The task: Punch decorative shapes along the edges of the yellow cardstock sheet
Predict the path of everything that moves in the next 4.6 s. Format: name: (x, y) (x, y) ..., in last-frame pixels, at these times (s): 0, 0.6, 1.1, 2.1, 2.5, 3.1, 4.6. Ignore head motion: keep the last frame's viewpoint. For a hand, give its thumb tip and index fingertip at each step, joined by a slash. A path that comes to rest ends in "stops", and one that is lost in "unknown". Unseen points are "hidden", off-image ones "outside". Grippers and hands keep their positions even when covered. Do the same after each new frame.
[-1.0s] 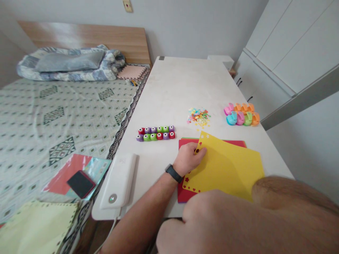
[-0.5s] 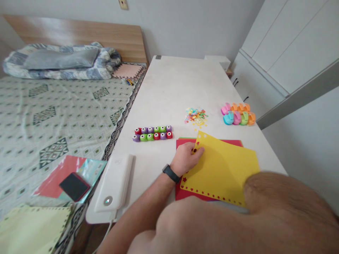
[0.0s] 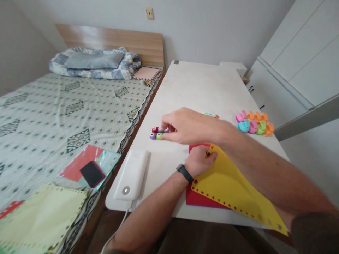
yellow cardstock sheet: (233, 186) (227, 189) (229, 186) (236, 173) stops
small red craft punch: (155, 130) (153, 131) (156, 114) (225, 132) (223, 130) (219, 130) (216, 135)
left hand: (215, 153)/(212, 159) (217, 150)/(218, 144) (215, 153)/(212, 159) (215, 147)/(213, 154) (217, 146)/(213, 154) (218, 146)/(215, 154) (218, 147)/(215, 156)
right hand: (163, 140)/(165, 136) (153, 130)/(154, 128) (158, 111)/(159, 112) (225, 136)/(223, 129) (225, 134)/(222, 126) (220, 134)/(217, 126) (219, 140)/(213, 130)

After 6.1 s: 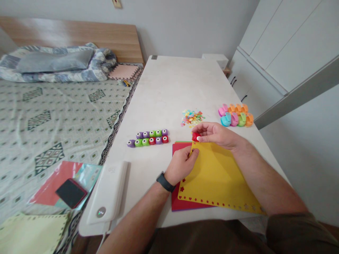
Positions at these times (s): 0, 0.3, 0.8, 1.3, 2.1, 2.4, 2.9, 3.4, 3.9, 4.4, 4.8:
left hand: (199, 150)/(196, 159) (198, 150)/(198, 157) (199, 150)/(198, 158) (198, 148)/(195, 158) (198, 148)/(196, 158) (198, 148)/(196, 158) (197, 147)/(196, 155) (196, 146)/(194, 153) (195, 146)/(192, 155) (198, 148)/(192, 157) (199, 148)/(196, 149)
right hand: (198, 142)/(194, 132) (197, 142)/(196, 133) (197, 142)/(201, 134) (197, 142)/(204, 133) (197, 142)/(202, 135) (196, 142)/(201, 135) (196, 143)/(202, 136) (195, 145)/(197, 136) (195, 144)/(190, 138) (196, 147)/(190, 140) (195, 148)/(192, 142)

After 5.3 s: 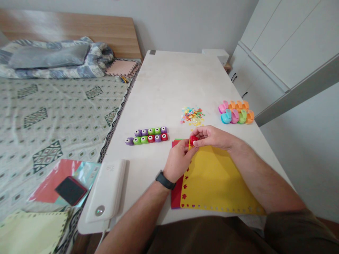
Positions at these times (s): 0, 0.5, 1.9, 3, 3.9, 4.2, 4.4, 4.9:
small red craft punch: (193, 140) (193, 141) (192, 141) (196, 130) (199, 124) (201, 122) (205, 120) (232, 125)
left hand: (198, 146)/(196, 145) (198, 146)/(197, 146) (199, 145)/(193, 154) (199, 148)/(198, 149) stops
right hand: (194, 146)/(191, 139) (192, 146)/(191, 140) (193, 147)/(190, 143) (196, 127)/(194, 131) (200, 120)/(198, 124) (201, 118)/(199, 123) (204, 118)/(203, 120) (233, 124)/(236, 124)

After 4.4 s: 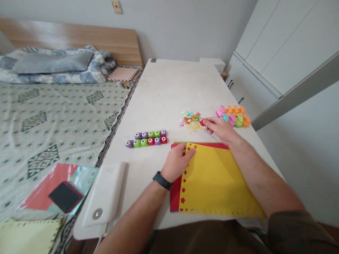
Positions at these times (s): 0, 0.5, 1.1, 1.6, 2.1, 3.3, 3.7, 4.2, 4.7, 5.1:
small red craft punch: (203, 123) (228, 128) (225, 130) (225, 130) hidden (226, 130) stops
small purple craft punch: (138, 135) (138, 135) (138, 135) (138, 135) (138, 135) (145, 119) (192, 131) (200, 141) stops
right hand: (202, 121)/(201, 123) (230, 127)/(232, 127) (228, 129)/(227, 129) (230, 132)/(228, 127) (192, 124)/(192, 121) (147, 118)/(149, 117) (194, 131)/(197, 129) (202, 144)/(202, 139) (203, 145)/(205, 140) (204, 145)/(206, 141)

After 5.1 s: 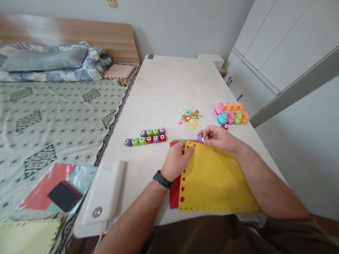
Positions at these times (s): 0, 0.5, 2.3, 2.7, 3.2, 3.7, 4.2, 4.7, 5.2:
small purple craft punch: (201, 138) (200, 144) stops
right hand: (203, 142)/(205, 138) (203, 148)/(205, 141) (202, 148)/(197, 142) unknown

